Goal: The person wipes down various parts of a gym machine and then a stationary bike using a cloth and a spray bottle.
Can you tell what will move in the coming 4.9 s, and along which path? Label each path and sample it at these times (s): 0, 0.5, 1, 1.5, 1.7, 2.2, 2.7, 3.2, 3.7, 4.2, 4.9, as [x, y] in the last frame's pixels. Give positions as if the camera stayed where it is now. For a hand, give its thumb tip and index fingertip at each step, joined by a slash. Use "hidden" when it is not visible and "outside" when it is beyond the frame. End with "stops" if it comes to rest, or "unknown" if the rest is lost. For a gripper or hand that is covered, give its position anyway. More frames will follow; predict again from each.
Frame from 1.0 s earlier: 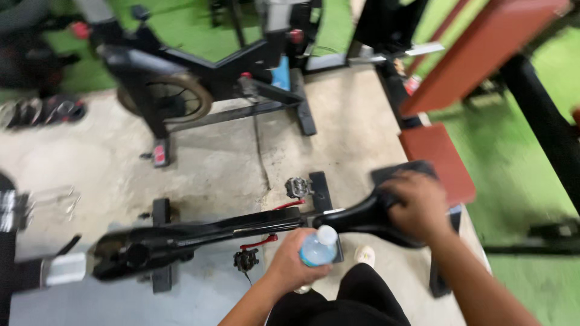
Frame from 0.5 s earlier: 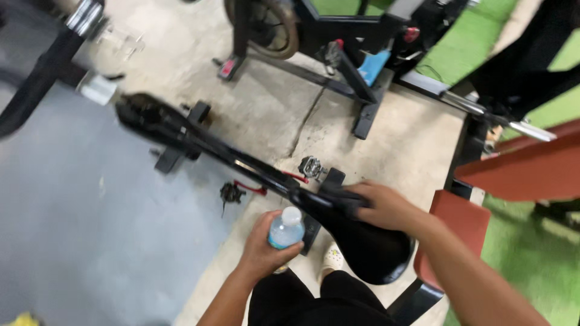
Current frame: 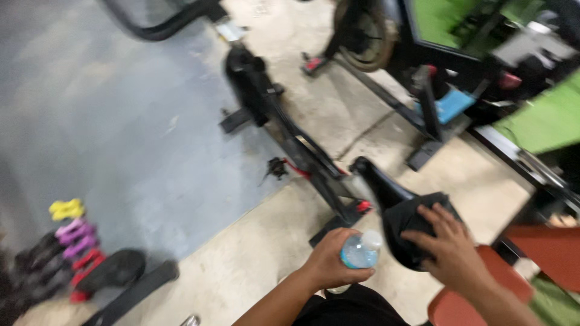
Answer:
small plastic bottle of blue liquid with white cap: [361, 251] [375, 251] [363, 246] [388, 257] [370, 280] outside outside [128, 302] [60, 306] outside outside
dark grey cloth: [420, 220] [431, 134] [433, 189] [389, 156] [357, 134] [290, 229] [235, 260] [148, 240] [78, 253] outside outside
left hand: [369, 271]/[359, 236] [392, 272]/[370, 241] [381, 264]/[361, 240] [410, 274]/[382, 249] [396, 292]/[364, 270] outside outside [141, 291]/[112, 306] [72, 287]/[48, 315] outside outside
right hand: [423, 259]/[402, 233] [434, 159]/[425, 147] [447, 222]/[434, 210] [402, 176]/[386, 157] [372, 153]/[357, 137] [302, 220]/[286, 212] [230, 249]/[225, 252] [170, 231]/[134, 237] [45, 225]/[66, 247] outside outside

